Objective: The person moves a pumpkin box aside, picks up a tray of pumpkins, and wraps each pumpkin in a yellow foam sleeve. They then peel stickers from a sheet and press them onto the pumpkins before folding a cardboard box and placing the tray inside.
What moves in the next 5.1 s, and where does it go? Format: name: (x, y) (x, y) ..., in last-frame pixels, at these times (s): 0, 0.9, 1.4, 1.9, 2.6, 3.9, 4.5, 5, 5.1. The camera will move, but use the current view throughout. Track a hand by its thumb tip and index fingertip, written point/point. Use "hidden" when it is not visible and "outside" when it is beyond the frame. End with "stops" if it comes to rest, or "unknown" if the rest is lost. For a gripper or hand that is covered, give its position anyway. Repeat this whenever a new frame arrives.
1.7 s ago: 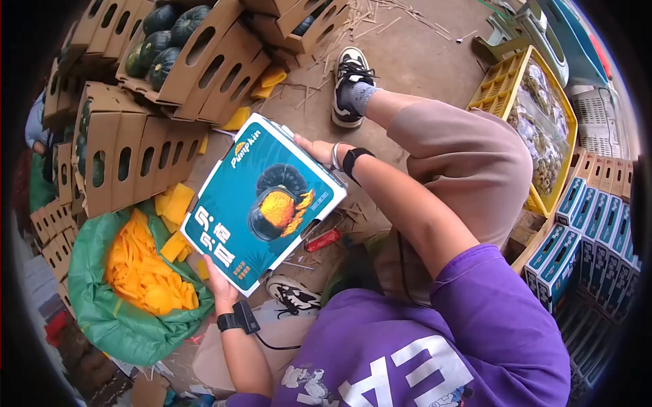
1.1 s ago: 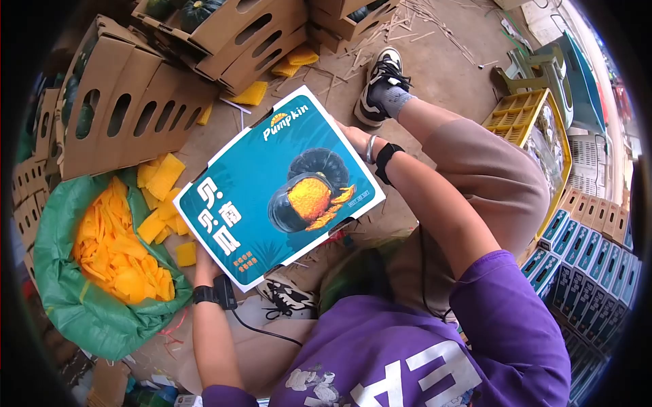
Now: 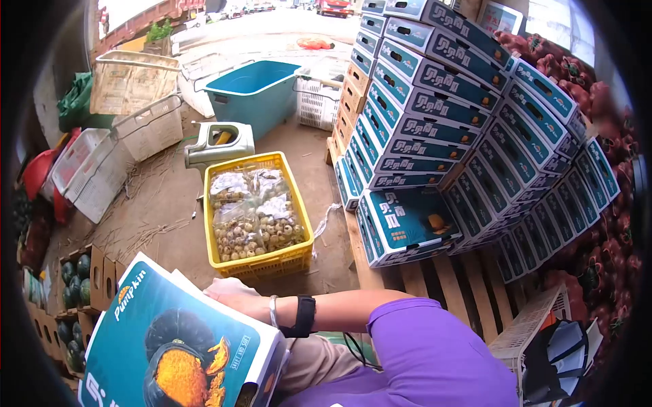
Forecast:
teal printed pumpkin box: (181, 346) (434, 218) (452, 211) (438, 176) hidden hidden hidden hidden hidden
brown cardboard tray: (96, 353) (96, 353) (96, 353) (96, 353) (96, 353) hidden outside (203, 403) (203, 403)
dark green pumpkin: hidden hidden hidden hidden hidden hidden outside (190, 404) (190, 404)
dark green pumpkin: hidden hidden hidden hidden hidden hidden (176, 405) (178, 383) (178, 383)
right hand: (202, 301)/(206, 306) (485, 248)/(483, 247) (464, 238)/(474, 237) (470, 206)/(492, 197) (269, 329)/(265, 324) (104, 389)/(102, 383) (196, 401)/(193, 398) (214, 402)/(226, 406) (213, 403)/outside

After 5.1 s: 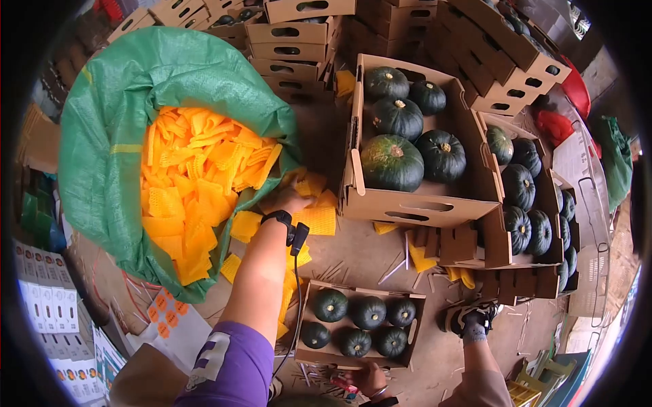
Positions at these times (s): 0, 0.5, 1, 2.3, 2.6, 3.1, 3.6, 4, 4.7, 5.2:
dark green pumpkin: (315, 335) (315, 335) (315, 335) (311, 377) (329, 404) (336, 390) (332, 350) (330, 357) stops
dark green pumpkin: (329, 304) (329, 304) (329, 304) (329, 304) (329, 304) (329, 304) (329, 304) (329, 304) (329, 304) (308, 358)
yellow foam sleeve: hidden (296, 287) (299, 404) (308, 380) outside (340, 396) (340, 357) (334, 364) stops
yellow foam sleeve: hidden hidden hidden hidden hidden hidden hidden outside (321, 372) (297, 369)
left hand: (315, 197)/(300, 173) (302, 266)/(304, 241) (307, 387)/(302, 372) (318, 394)/(314, 364) outside/(337, 403) outside/(340, 388) (341, 365)/(346, 345) outside/(329, 389) (319, 377)/(322, 367) (314, 383)/(310, 353)
right hand: (369, 359)/(353, 362) (366, 368)/(358, 367) (368, 387)/(372, 378) (313, 400)/(318, 374) (349, 395)/(343, 387) (359, 373)/(337, 373) (297, 400)/(300, 395) outside/(333, 396) (335, 367)/(333, 354) (322, 382)/(321, 353)

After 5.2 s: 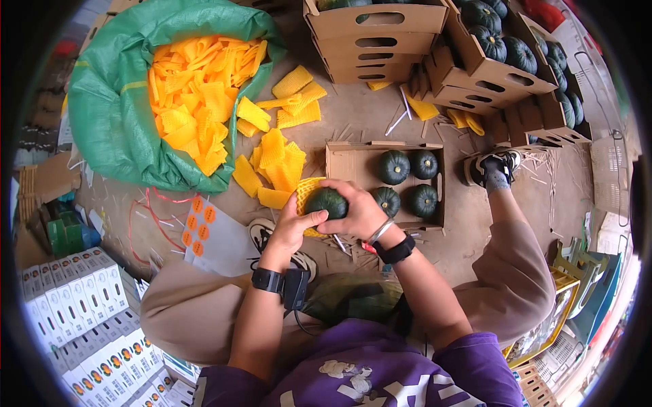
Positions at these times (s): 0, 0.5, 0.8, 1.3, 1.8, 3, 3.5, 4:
dark green pumpkin: (326, 206) (334, 224) (343, 232) (356, 163) (351, 168) stops
dark green pumpkin: (384, 201) (384, 201) (384, 201) (384, 201) (384, 201) (384, 201) (367, 212) (363, 235)
yellow foam sleeve: (311, 203) (335, 226) (352, 233) (360, 162) (351, 168) stops
yellow foam sleeve: hidden hidden hidden hidden (268, 152) (372, 246) (349, 206) (367, 239)
left hand: (328, 212)/(321, 185) (338, 235)/(318, 202) (356, 250)/(346, 208) (362, 180)/(368, 153) (278, 157)/(264, 139) (362, 249)/(366, 239) (361, 223)/(354, 201) (370, 247)/(362, 216)
right hand: (337, 212)/(331, 181) (367, 213)/(361, 203) (362, 210)/(344, 207) (352, 215)/(345, 201) (378, 230)/(378, 227) (382, 243)/(387, 237) (368, 233)/(363, 198) (390, 223)/(392, 213)

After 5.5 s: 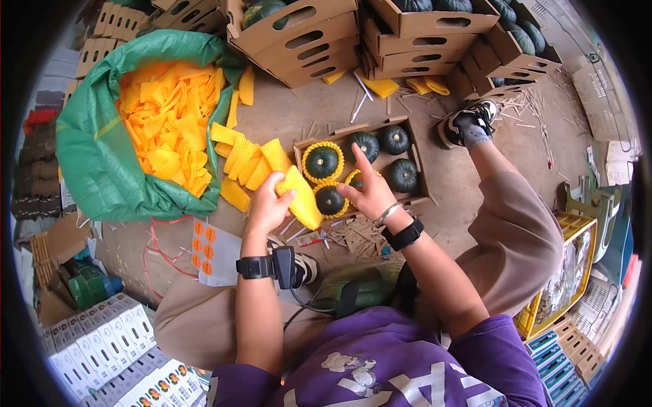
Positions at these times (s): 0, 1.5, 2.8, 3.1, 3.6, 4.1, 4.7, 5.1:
dark green pumpkin: (364, 148) (336, 212) (363, 149) stops
dark green pumpkin: (401, 175) (401, 175) (401, 175) (401, 175) (401, 175) (401, 175) (404, 176) (360, 210)
yellow foam sleeve: (300, 197) (330, 184) (368, 147) (358, 147) stops
yellow foam sleeve: (276, 157) (276, 157) (276, 157) (276, 157) (317, 200) (350, 219) (339, 195) (343, 220)
left hand: (293, 196)/(288, 182) (313, 213)/(335, 188) (374, 163)/(380, 137) (325, 140)/(319, 125) (310, 180)/(313, 163) (346, 220)/(343, 205) (349, 205)/(345, 184) (344, 214)/(349, 191)
right hand: (343, 192)/(353, 154) (347, 181)/(331, 181) (365, 198)/(363, 177) (367, 157)/(360, 144) (331, 196)/(336, 157) (373, 214)/(367, 210) (396, 187)/(393, 167) (367, 234)/(360, 206)

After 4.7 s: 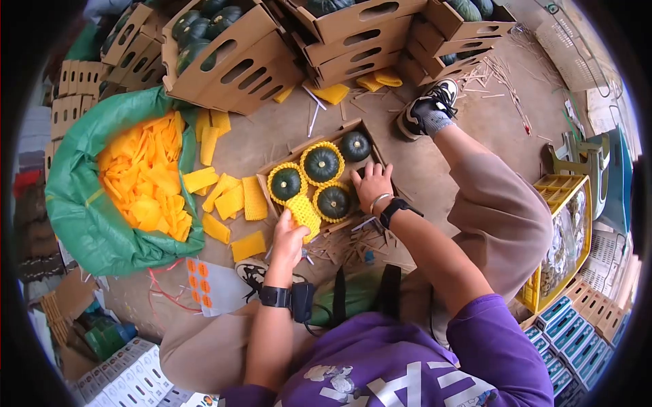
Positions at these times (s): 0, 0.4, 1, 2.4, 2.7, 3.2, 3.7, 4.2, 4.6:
dark green pumpkin: (369, 181) (318, 234) (320, 242) (366, 181) stops
dark green pumpkin: (354, 146) (354, 146) (354, 146) (354, 146) (354, 146) (354, 146) (354, 146) (355, 143) (310, 224)
yellow foam sleeve: (303, 217) (302, 242) (322, 243) (365, 175) (363, 179) (368, 184) stops
yellow foam sleeve: (254, 198) (254, 198) (254, 198) (254, 198) (257, 200) (316, 260) (326, 215) (305, 216) (294, 211)
left hand: (313, 225)/(307, 204) (301, 239)/(307, 213) (320, 255)/(301, 218) (373, 190)/(366, 160) (255, 194)/(243, 178) (322, 236)/(322, 228) (321, 222)/(322, 205) (301, 216)/(303, 205) (312, 229)/(310, 204)
right hand: (362, 193)/(355, 175) (327, 254)/(312, 231) (339, 218)/(335, 207) (383, 175)/(379, 165) (369, 192)/(353, 174) (328, 226)/(327, 223) (336, 200)/(335, 195) (350, 156)/(345, 139) (319, 242)/(302, 211)

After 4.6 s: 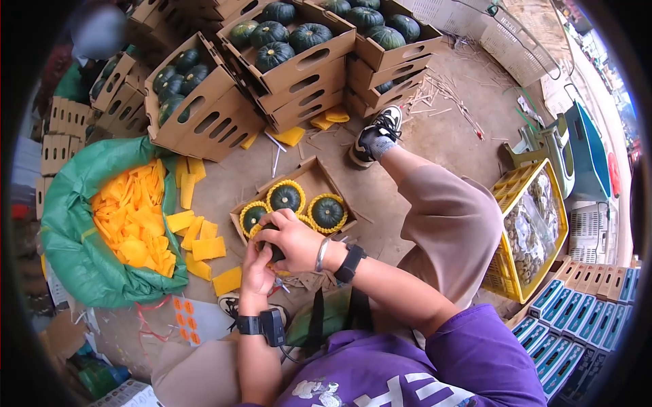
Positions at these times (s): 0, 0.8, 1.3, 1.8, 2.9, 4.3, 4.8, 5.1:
dark green pumpkin: (271, 244) (288, 246) (278, 233) (287, 238) (312, 179) (310, 184) stops
yellow foam sleeve: (259, 236) (289, 249) (279, 233) (288, 237) (314, 177) (310, 184) stops
left hand: (272, 247)/(270, 228) (281, 243)/(272, 229) (278, 234)/(262, 226) (283, 238)/(267, 218) (324, 187)/(317, 165) (226, 249)/(204, 247) outside (207, 338)/(213, 352)
right hand: (278, 257)/(262, 231) (293, 225)/(279, 213) (300, 226)/(293, 214) (300, 206)/(284, 211) (319, 215)/(319, 200) (290, 241)/(289, 236) (287, 269)/(285, 261) (299, 276)/(297, 268)

